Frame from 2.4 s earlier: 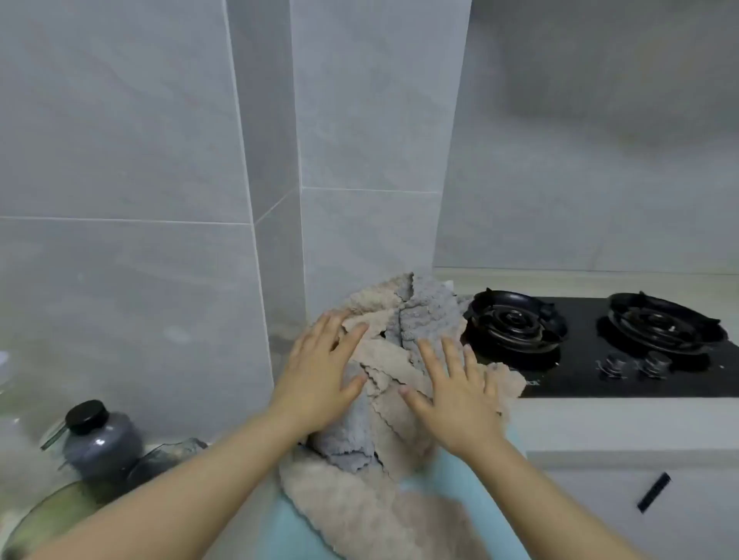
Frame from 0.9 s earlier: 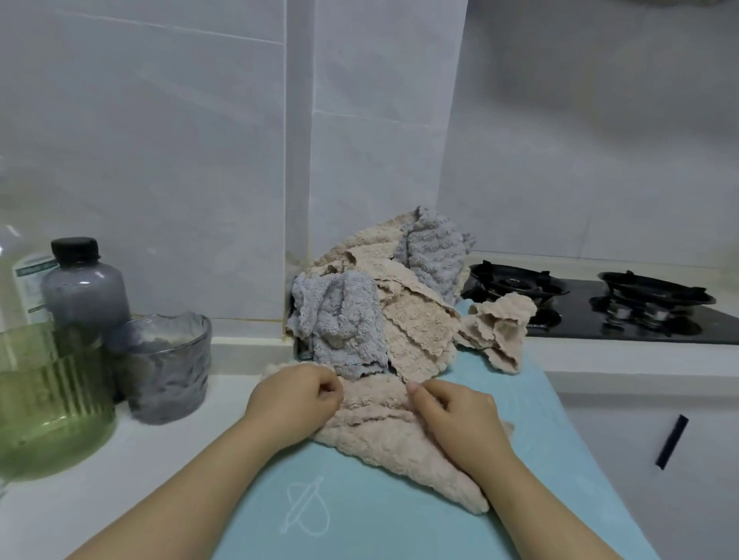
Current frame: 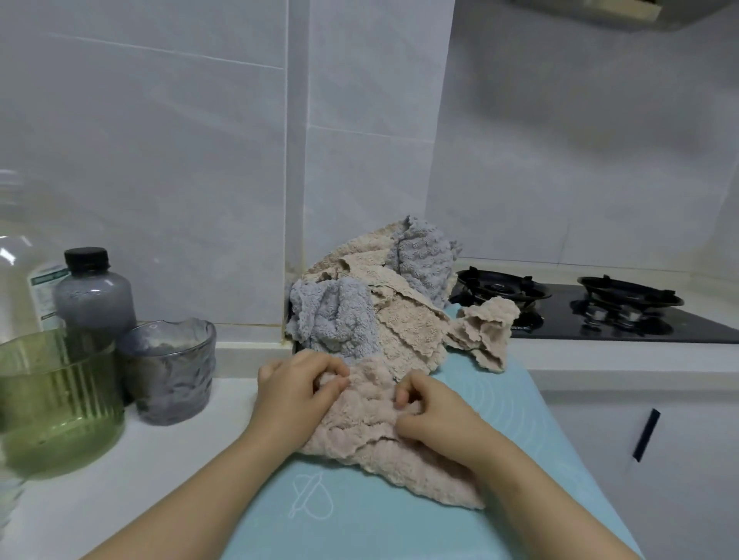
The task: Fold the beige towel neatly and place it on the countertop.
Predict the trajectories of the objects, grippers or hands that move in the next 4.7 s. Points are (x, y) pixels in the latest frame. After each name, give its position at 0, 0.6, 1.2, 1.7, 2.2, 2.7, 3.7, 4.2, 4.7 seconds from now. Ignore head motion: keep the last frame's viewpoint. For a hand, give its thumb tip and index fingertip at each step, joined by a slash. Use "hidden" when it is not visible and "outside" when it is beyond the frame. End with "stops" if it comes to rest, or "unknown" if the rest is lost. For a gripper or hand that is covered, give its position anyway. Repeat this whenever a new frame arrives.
beige textured towel: (372, 427) (412, 374) (428, 411) (409, 403) (409, 405) (409, 436) (400, 396) (403, 413) (417, 490)
left hand: (355, 373)/(348, 383) (294, 309)/(301, 313) (319, 254)/(319, 218) (311, 286)/(325, 284) (359, 347)/(371, 329) (359, 514)/(362, 476) (349, 425)/(342, 418) (287, 452)/(306, 441) (295, 415)/(300, 420)
right hand: (391, 425)/(393, 407) (461, 288)/(457, 295) (549, 215)/(537, 219) (490, 323)/(494, 326) (452, 352)/(451, 336) (429, 506)/(438, 472) (395, 470)/(422, 439) (519, 466)/(515, 473) (516, 444)/(516, 438)

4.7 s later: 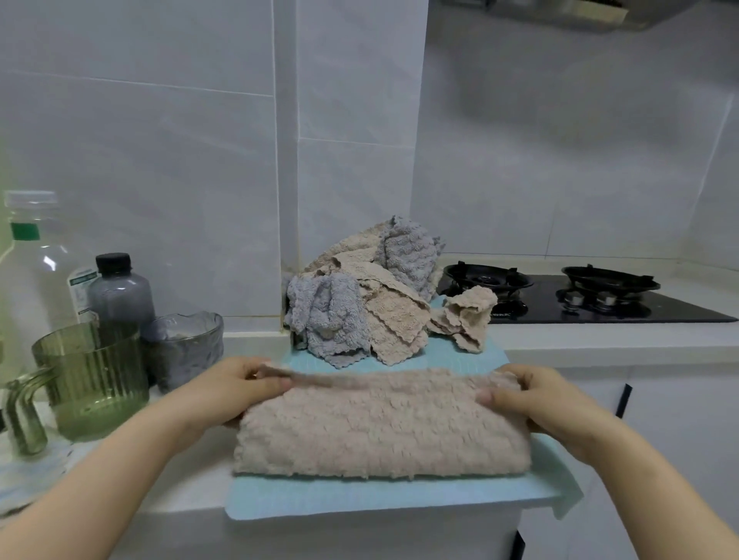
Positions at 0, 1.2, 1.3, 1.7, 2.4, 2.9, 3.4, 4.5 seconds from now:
beige textured towel: (383, 425) (371, 402) (376, 393) (382, 398) (395, 393) (393, 393) (335, 392) (333, 399)
left hand: (292, 383)/(297, 387) (288, 343)/(292, 343) (288, 332)/(295, 329) (290, 357)/(302, 355) (366, 382)/(368, 342) (370, 414)/(373, 369) (292, 329)/(281, 314) (322, 386)/(329, 359)
right hand: (475, 400)/(477, 397) (448, 361)/(451, 353) (455, 347)/(454, 334) (457, 360)/(454, 358) (450, 372)/(472, 356) (450, 374)/(466, 372) (315, 329)/(323, 309) (337, 375)/(341, 354)

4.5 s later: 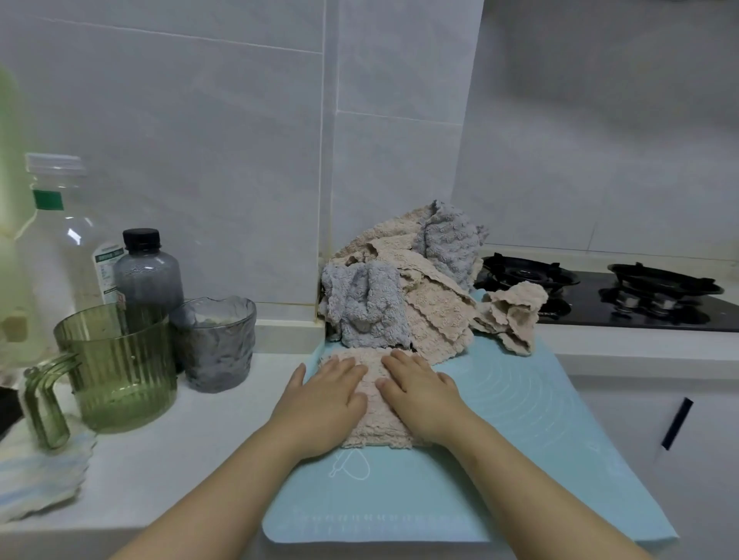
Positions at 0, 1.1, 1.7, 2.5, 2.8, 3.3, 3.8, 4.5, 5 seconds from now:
beige textured towel: (372, 401) (382, 380) (412, 357) outside outside outside outside outside outside
left hand: (361, 386)/(368, 356) (369, 405)/(345, 378) (394, 371)/(382, 371) outside outside outside outside outside (728, 281)/(712, 281)
right hand: (378, 375)/(380, 350) (391, 386)/(432, 353) (425, 367)/(437, 377) outside outside outside outside outside outside

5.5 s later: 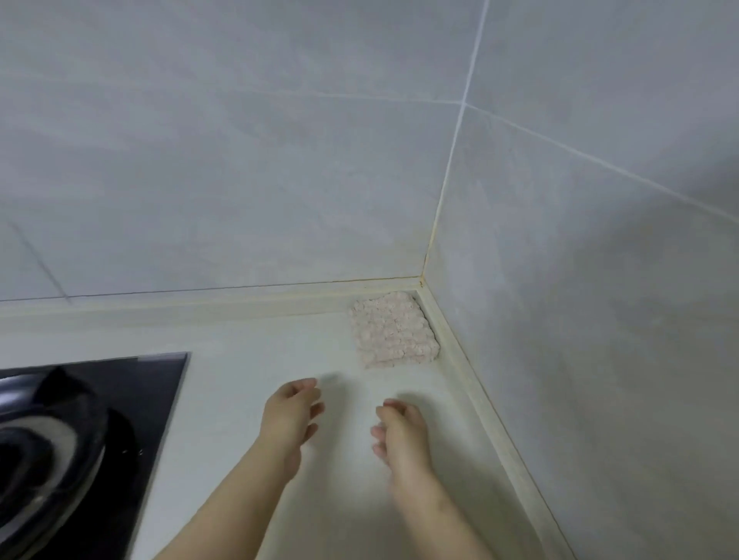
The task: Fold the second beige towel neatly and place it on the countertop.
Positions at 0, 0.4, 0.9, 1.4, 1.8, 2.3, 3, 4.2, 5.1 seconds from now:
left hand: (317, 390)/(320, 381) outside unknown
right hand: (380, 414)/(383, 404) outside unknown

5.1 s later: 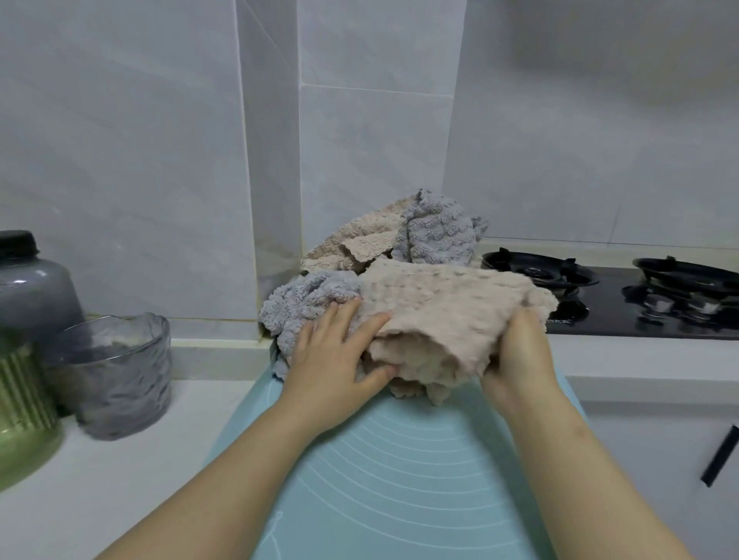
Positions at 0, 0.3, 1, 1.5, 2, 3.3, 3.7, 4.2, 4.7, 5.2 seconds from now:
beige textured towel: (450, 314) (514, 291) (521, 304) (485, 306) (399, 383) (394, 430) (382, 429) (397, 402) (419, 461) (416, 549)
crumpled beige towel: (421, 388) (421, 388) (374, 270) (364, 291) stops
left hand: (395, 366)/(387, 307) (412, 374)/(379, 291) (337, 268)/(350, 244) (415, 346)/(379, 257) (355, 367)/(361, 337) (312, 315)/(332, 311) (325, 340)/(334, 328) (325, 472)/(348, 438) (283, 547)/outside (244, 543)/(279, 513)
right hand: (485, 294)/(467, 284) (580, 282)/(545, 248) (559, 280)/(542, 269) (518, 284)/(484, 270) (465, 358)/(463, 299) (512, 340)/(489, 319) (508, 358)/(502, 354) (505, 473)/(471, 413) outside (630, 552)/outside

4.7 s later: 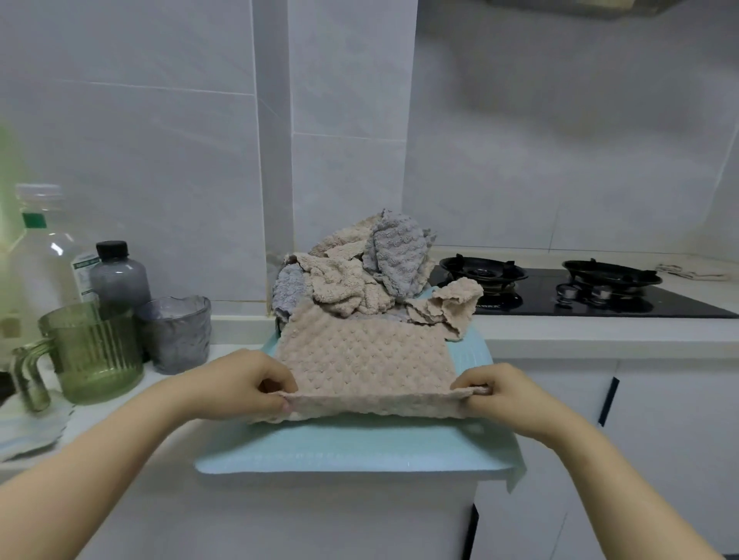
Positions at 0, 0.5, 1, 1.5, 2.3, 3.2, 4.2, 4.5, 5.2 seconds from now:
beige textured towel: (367, 364) (364, 406) (363, 374) (360, 384) (355, 373) (371, 366) (325, 359) (325, 362) (330, 368)
left hand: (293, 404)/(293, 411) (273, 395)/(291, 384) (290, 325)/(295, 321) (302, 341)/(299, 340) (297, 328)/(295, 320) (335, 342)/(340, 321) (292, 292)/(306, 301) (308, 337)/(312, 324) (338, 343)/(345, 331)
right hand: (461, 408)/(456, 411) (472, 397)/(478, 402) (450, 342)/(447, 346) (428, 347)/(438, 337) (427, 332)/(426, 331) (440, 342)/(454, 328) (323, 274)/(315, 279) (360, 322)/(366, 331) (341, 342)/(343, 327)

